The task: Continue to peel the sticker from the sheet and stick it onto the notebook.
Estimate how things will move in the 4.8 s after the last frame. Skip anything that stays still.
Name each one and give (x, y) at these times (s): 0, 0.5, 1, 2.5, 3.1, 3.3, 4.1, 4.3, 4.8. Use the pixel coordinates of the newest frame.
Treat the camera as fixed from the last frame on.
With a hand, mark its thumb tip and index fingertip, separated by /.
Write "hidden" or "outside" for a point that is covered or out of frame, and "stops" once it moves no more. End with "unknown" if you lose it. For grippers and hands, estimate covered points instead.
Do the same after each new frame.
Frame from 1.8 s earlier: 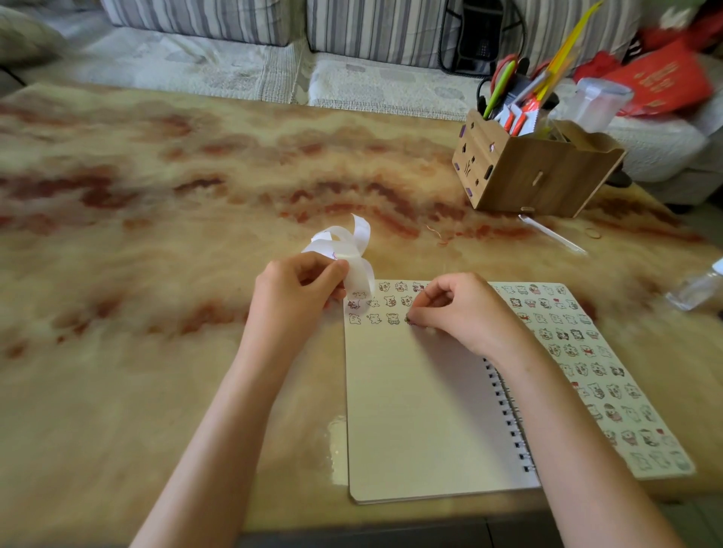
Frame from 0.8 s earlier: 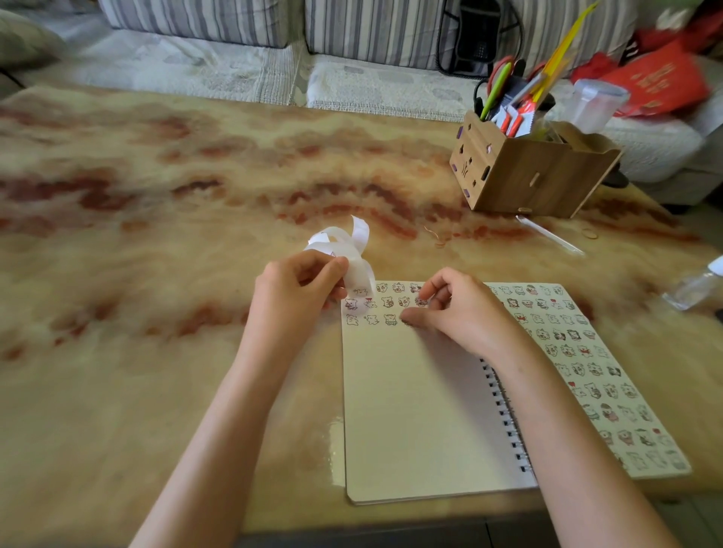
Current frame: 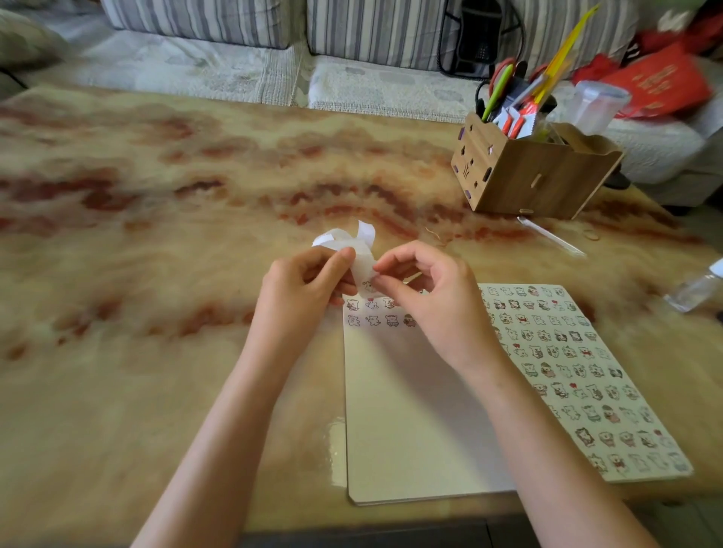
small pale cartoon sticker: (368, 285) (371, 281) (371, 280) (428, 318) stops
left hand: (345, 250)/(358, 274) (358, 261)/(367, 279) (357, 263)/(368, 282) (345, 262)/(358, 284) (343, 263)/(356, 283) (344, 264)/(357, 284) (345, 262)/(358, 285) (347, 263)/(358, 283) (348, 255)/(358, 278)
right hand: (370, 279)/(374, 272) (376, 277)/(375, 271) (376, 275)/(376, 273) (421, 310)/(425, 309) (423, 312)/(426, 315) (422, 314)/(426, 315) (414, 308)/(431, 300) (427, 303)/(433, 299) (419, 272)/(422, 275)

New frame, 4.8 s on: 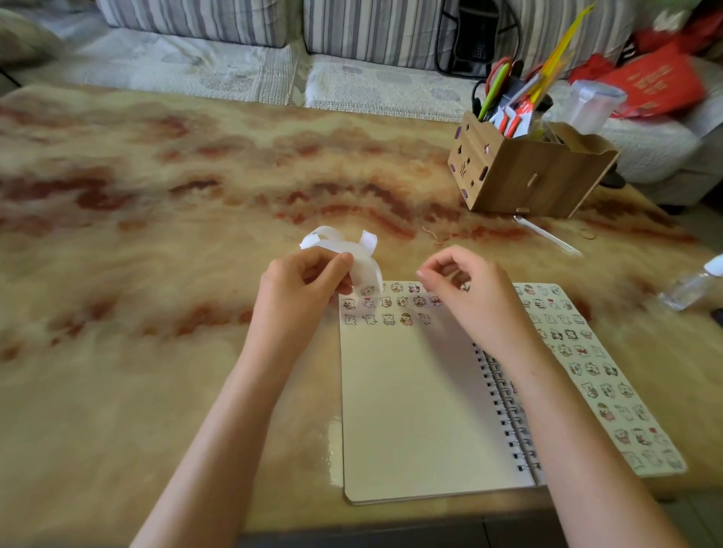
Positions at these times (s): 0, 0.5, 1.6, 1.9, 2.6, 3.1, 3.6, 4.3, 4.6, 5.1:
small outlined cartoon sticker: (368, 292) (371, 278) (374, 283) (375, 283) (375, 286) (389, 279) (448, 314) (444, 318) stops
left hand: (344, 254)/(355, 277) (347, 243)/(363, 273) (367, 266)/(373, 284) (364, 268)/(370, 287) (365, 269)/(372, 284) (357, 267)/(364, 288) stops
right hand: (416, 271)/(419, 274) (377, 277)/(382, 268) (378, 280)/(378, 279) (379, 279)/(379, 279) (374, 283)/(377, 281) (390, 278)/(397, 278) (442, 306)/(445, 305) (439, 312)/(441, 310) (436, 313)/(441, 311) (440, 307)/(448, 295)

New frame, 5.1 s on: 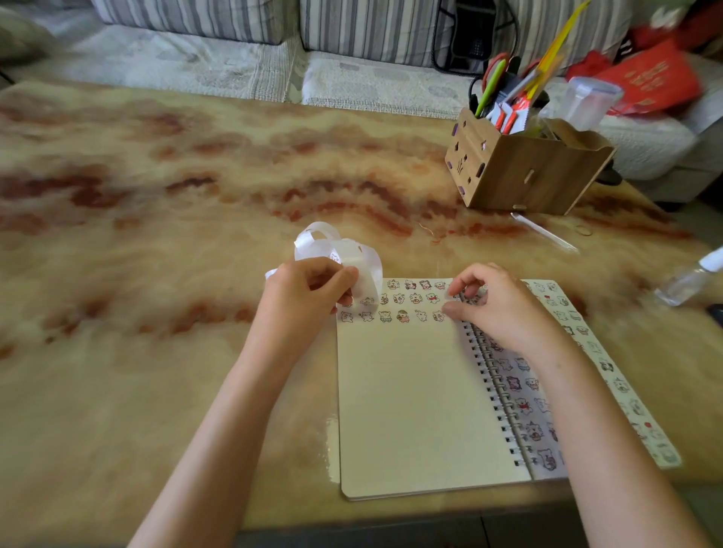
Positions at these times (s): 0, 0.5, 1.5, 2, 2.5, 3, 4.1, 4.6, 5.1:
white sticker backing strip: (345, 251) (345, 250) (348, 243) (340, 238) (340, 238) (340, 240) (331, 241) stops
small round cartoon sticker: (367, 302) (367, 301) (366, 289) (370, 280) (369, 281) (366, 284) (347, 334) stops
left hand: (349, 267)/(357, 286) (349, 266)/(358, 285) (352, 248)/(360, 269) (362, 264)/(369, 275) (362, 266)/(368, 278) (358, 266)/(365, 281) (329, 259)/(338, 275) stops
right hand: (436, 304)/(445, 292) (439, 298)/(445, 291) (368, 285)/(372, 279) (377, 275)/(375, 269) (373, 280)/(373, 274) (370, 279)/(376, 275) (344, 329)/(348, 330) (347, 331)/(351, 330) (337, 326)/(363, 307)

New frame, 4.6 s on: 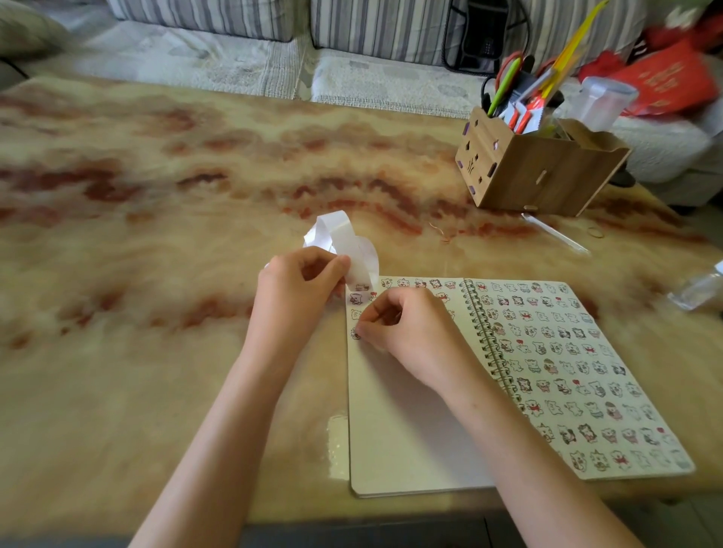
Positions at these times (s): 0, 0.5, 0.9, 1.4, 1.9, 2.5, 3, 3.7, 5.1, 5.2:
white sticker backing strip: (343, 240) (345, 239) (347, 236) (356, 225) (355, 227) (354, 229) (356, 231) (347, 237) stops
small dark red cartoon sticker: (359, 288) (361, 288) (363, 282) (370, 268) (371, 273) (370, 278) (367, 280) (381, 330) stops
left hand: (342, 258)/(351, 276) (343, 257)/(353, 274) (344, 249)/(355, 270) (357, 245)/(365, 269) (361, 258)/(368, 271) (361, 258)/(365, 275) (357, 260)/(362, 275) (343, 255)/(352, 270) stops
right hand: (357, 328)/(361, 328) (347, 323)/(374, 305) (373, 277)/(382, 274) (375, 267)/(374, 259) (378, 270)/(377, 265) (376, 274)/(375, 270) (368, 277)/(371, 277) (377, 323)/(381, 327) (365, 322)/(389, 308) (370, 322)/(388, 309)

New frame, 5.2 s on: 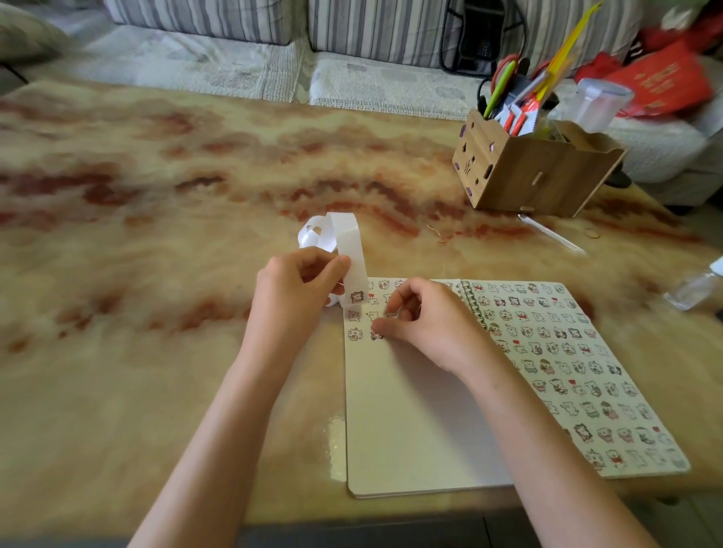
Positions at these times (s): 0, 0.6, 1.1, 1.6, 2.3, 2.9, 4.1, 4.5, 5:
white sticker backing strip: (345, 238) (345, 236) (348, 232) (358, 228) (361, 230) (350, 232) stops
small square-framed cartoon sticker: (356, 297) (360, 290) (364, 284) (371, 275) (371, 282) (399, 319) (396, 332) stops
left hand: (341, 257)/(349, 273) (341, 251)/(350, 268) (344, 246)/(352, 269) (361, 260)/(368, 271) (358, 267)/(365, 279) (344, 261)/(353, 278) stops
right hand: (368, 323)/(385, 311) (366, 284)/(374, 276) (367, 279)/(369, 275) (377, 271)/(375, 267) (372, 277)/(375, 278) (398, 316)/(400, 314) (394, 329)/(397, 327) (391, 325)/(405, 305) (396, 316)/(404, 307)

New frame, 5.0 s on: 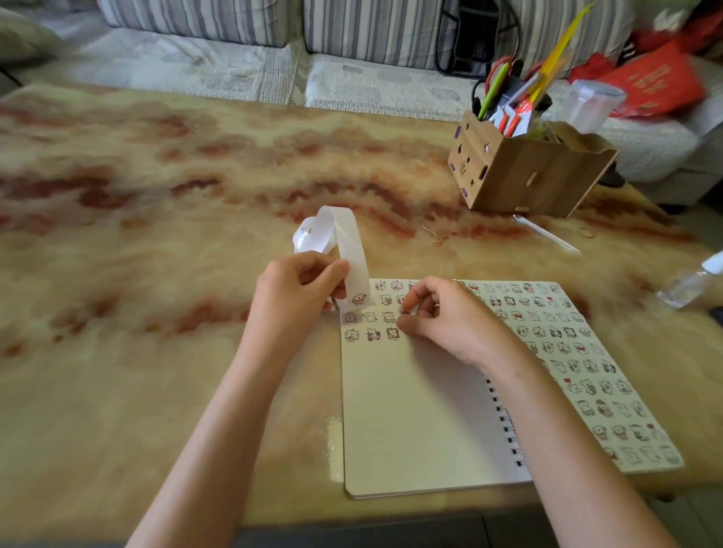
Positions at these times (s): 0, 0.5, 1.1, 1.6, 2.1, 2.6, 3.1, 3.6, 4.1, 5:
small cupcake-like cartoon sticker: (359, 298) (363, 294) (371, 290) (374, 282) (374, 283) (373, 281) (414, 333) stops
left hand: (341, 261)/(350, 276) (341, 258)/(352, 274) (350, 252)/(358, 275) (366, 266)/(373, 278) (367, 267)/(373, 279) (355, 265)/(361, 282) (346, 264)/(355, 279) stops
right hand: (393, 317)/(400, 308) (395, 313)/(400, 308) (370, 286)/(376, 279) (376, 277)/(376, 273) (376, 279)/(378, 276) (378, 277)/(382, 279) (412, 327)/(412, 327) (410, 330)/(411, 329) (402, 329)/(413, 328) (405, 321)/(422, 309)

